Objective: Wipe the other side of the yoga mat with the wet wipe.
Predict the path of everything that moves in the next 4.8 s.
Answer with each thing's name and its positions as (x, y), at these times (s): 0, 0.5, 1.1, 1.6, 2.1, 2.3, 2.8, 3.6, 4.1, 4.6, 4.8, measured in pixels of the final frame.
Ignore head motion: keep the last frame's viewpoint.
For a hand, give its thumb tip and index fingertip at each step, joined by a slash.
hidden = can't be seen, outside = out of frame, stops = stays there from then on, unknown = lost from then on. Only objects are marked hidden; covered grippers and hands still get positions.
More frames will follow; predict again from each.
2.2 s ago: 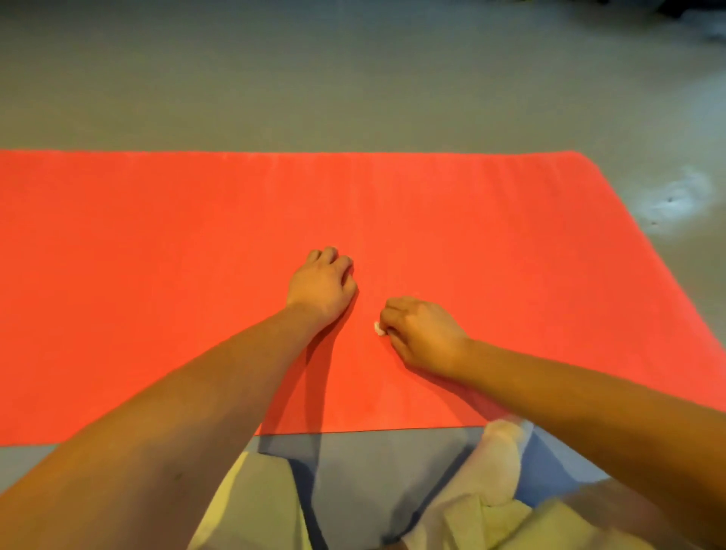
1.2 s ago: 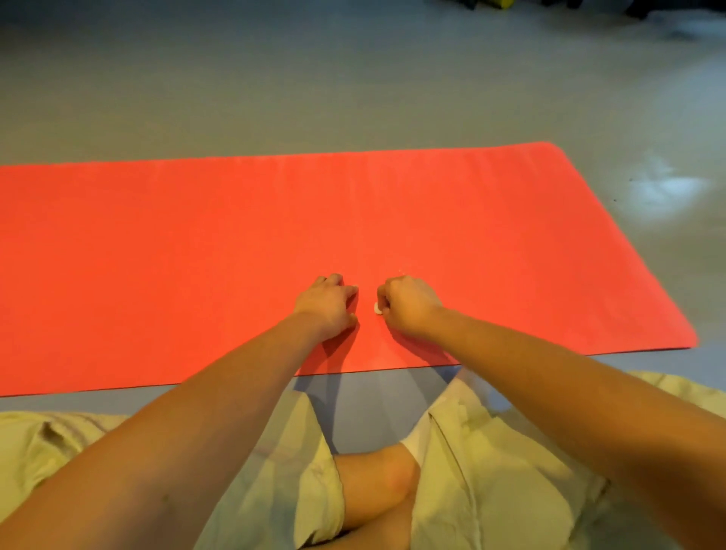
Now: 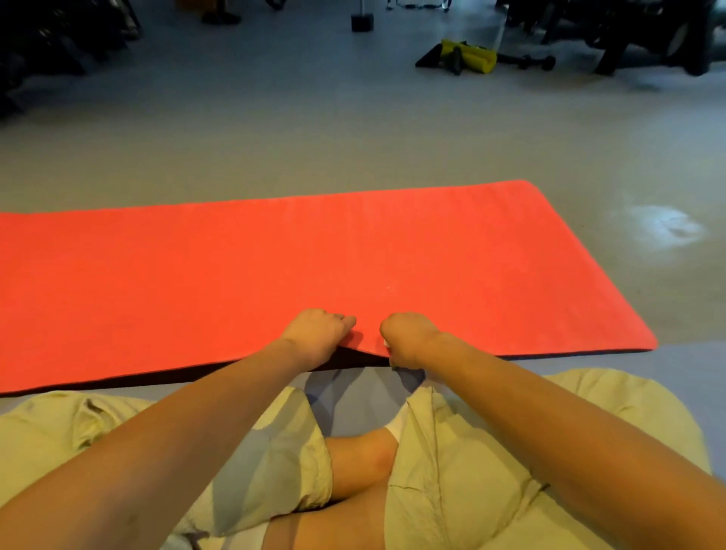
red yoga mat: (267, 274) (246, 262) (235, 282) stops
small white wet wipe: (385, 342) (322, 323) (312, 356) (304, 309) (307, 290) (308, 280) (306, 273) (320, 209) (320, 210) (320, 199) (319, 224)
left hand: (337, 334)/(340, 329) (261, 317)/(300, 292) (289, 349)/(283, 337) (300, 315)/(302, 301) (291, 297)/(296, 290) (292, 293)/(293, 291) (289, 292)/(292, 275) (306, 254)/(307, 239) stops
right hand: (400, 358)/(400, 347) (340, 343)/(330, 326) (321, 354)/(320, 357) (313, 312)/(308, 314) (316, 292)/(312, 295) (318, 281)/(313, 284) (315, 273)/(310, 276) (326, 211)/(324, 212) (328, 210)/(325, 213) (328, 201)/(326, 203) (327, 227)/(325, 228)

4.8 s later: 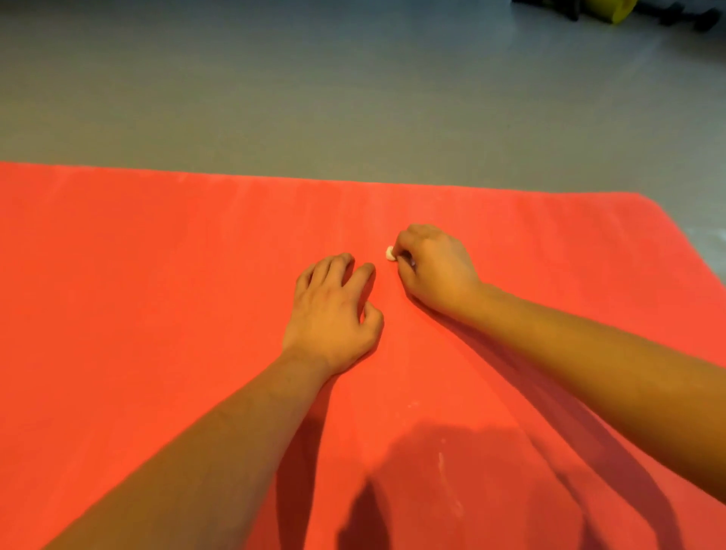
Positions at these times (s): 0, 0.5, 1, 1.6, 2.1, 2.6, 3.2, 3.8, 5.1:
small white wet wipe: (390, 253) (387, 271) (400, 321) (399, 376) (400, 416) outside outside outside (438, 430)
left hand: (367, 310)/(366, 273) (360, 303)/(362, 274) (364, 304)/(360, 294) (370, 351)/(368, 335) (373, 410)/(375, 384) (376, 466)/(380, 420) (389, 512)/(385, 429) (393, 515)/(401, 388) (406, 337)/(403, 314)
right hand: (407, 261)/(400, 261) (405, 278)/(397, 279) (419, 325)/(406, 326) (421, 384)/(404, 383) (419, 423)/(407, 422) outside outside outside (456, 437)/(445, 437)

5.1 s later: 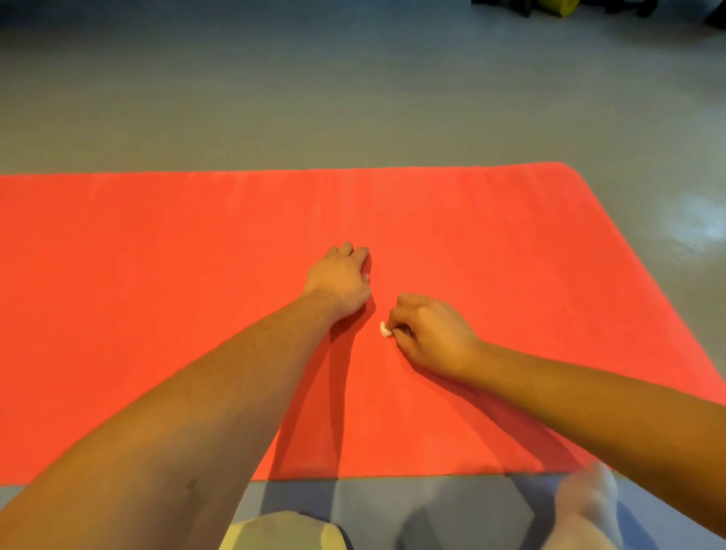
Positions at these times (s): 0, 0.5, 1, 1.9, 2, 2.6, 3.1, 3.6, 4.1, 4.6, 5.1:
red yoga mat: (244, 297) (244, 297) (244, 297) (244, 297) (244, 297) (244, 297) (244, 297) (244, 297) (244, 297) (244, 297) (231, 286)
small white wet wipe: (386, 330) (383, 201) (384, 178) (396, 199) (395, 186) (401, 267) (399, 279) (406, 308) (418, 392) (432, 465) (457, 433)
left hand: (365, 274)/(365, 260) (376, 256)/(375, 237) (378, 254)/(385, 224) (377, 252)/(383, 226) (377, 252)/(382, 225) (376, 252)/(381, 232) (378, 253)/(378, 244) (385, 306)/(387, 290) (401, 407)/(391, 360) (411, 477)/(386, 412) (384, 455)/(403, 424)
right hand: (397, 332)/(391, 334) (392, 203)/(388, 203) (396, 182)/(389, 184) (408, 201)/(401, 203) (408, 188)/(399, 190) (414, 270)/(408, 273) (413, 280)/(404, 284) (423, 311)/(412, 311) (434, 393)/(427, 397) (458, 464)/(442, 465) (477, 485)/(469, 437)

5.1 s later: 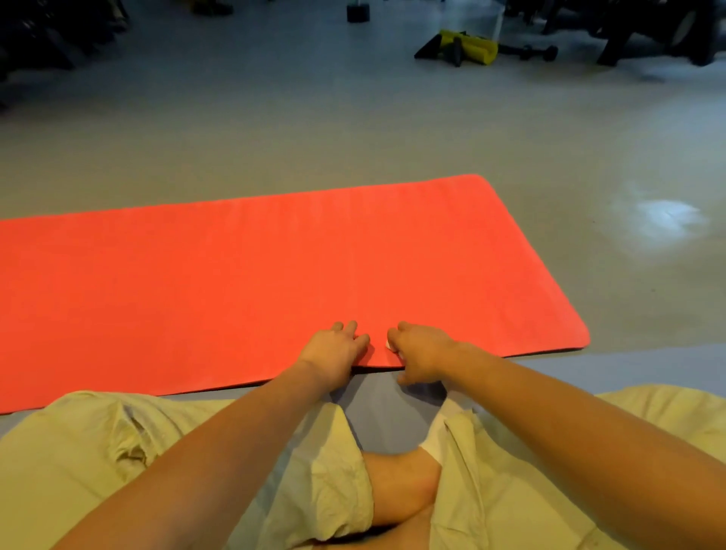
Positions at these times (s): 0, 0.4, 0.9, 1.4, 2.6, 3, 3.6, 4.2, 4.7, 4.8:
red yoga mat: (233, 284) (216, 276) (180, 290) (221, 293) stops
small white wet wipe: (389, 345) (370, 349) (345, 355) (320, 360) (321, 294) (329, 259) (332, 194) (335, 190) (337, 200) (337, 198)
left hand: (343, 362)/(355, 343) (318, 318)/(337, 308) (270, 375)/(277, 352) (305, 375)/(299, 344) (309, 289)/(313, 286) (317, 263)/(317, 259) (326, 244)/(327, 230) stops
right hand: (402, 373)/(398, 348) (394, 347)/(380, 331) (323, 372)/(314, 358) (328, 363)/(326, 365) (328, 295)/(326, 298) (334, 258)/(333, 261) (337, 194)/(336, 194) (341, 192)/(339, 192) (343, 201)/(341, 202) (342, 199)/(341, 199)

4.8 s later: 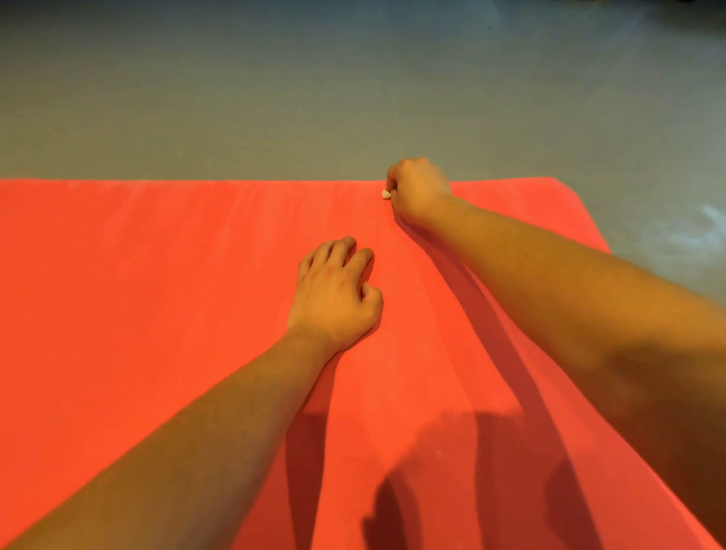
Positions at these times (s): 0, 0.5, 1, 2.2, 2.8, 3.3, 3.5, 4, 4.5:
small white wet wipe: (386, 194) (390, 307) (392, 366) (418, 485) outside outside outside outside (439, 424)
left hand: (365, 289)/(366, 259) (359, 283)/(361, 272) (357, 299)/(360, 288) outside/(376, 455) outside/(402, 447) outside/(400, 448) outside/(401, 448) (412, 493)/(393, 411) (418, 450)/(406, 369)
right hand: (395, 198)/(393, 197) (406, 308)/(400, 311) (410, 372)/(403, 374) (442, 491)/(430, 484) outside outside outside outside (456, 430)/(447, 429)

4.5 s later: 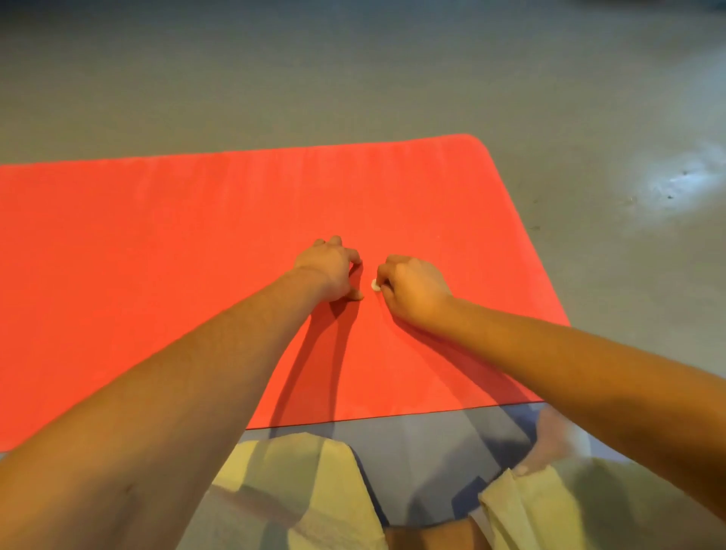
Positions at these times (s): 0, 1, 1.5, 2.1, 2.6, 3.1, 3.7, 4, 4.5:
small white wet wipe: (375, 285) (384, 215) (377, 145) (380, 140) (394, 191) (397, 218) (403, 254) (412, 309) (424, 373)
left hand: (364, 303)/(357, 262) (370, 230)/(359, 226) (376, 220)/(375, 199) (378, 216)/(377, 196) (376, 218)/(373, 202) (370, 216)/(370, 210) (377, 235)/(375, 223) (380, 254)/(378, 243) (390, 298)/(386, 281)
right hand: (385, 285)/(382, 289) (392, 216)/(390, 218) (384, 148)/(381, 147) (388, 140)/(386, 139) (403, 191)/(401, 195) (408, 220)/(404, 223) (413, 255)/(411, 258) (425, 311)/(421, 314) (440, 376)/(433, 376)

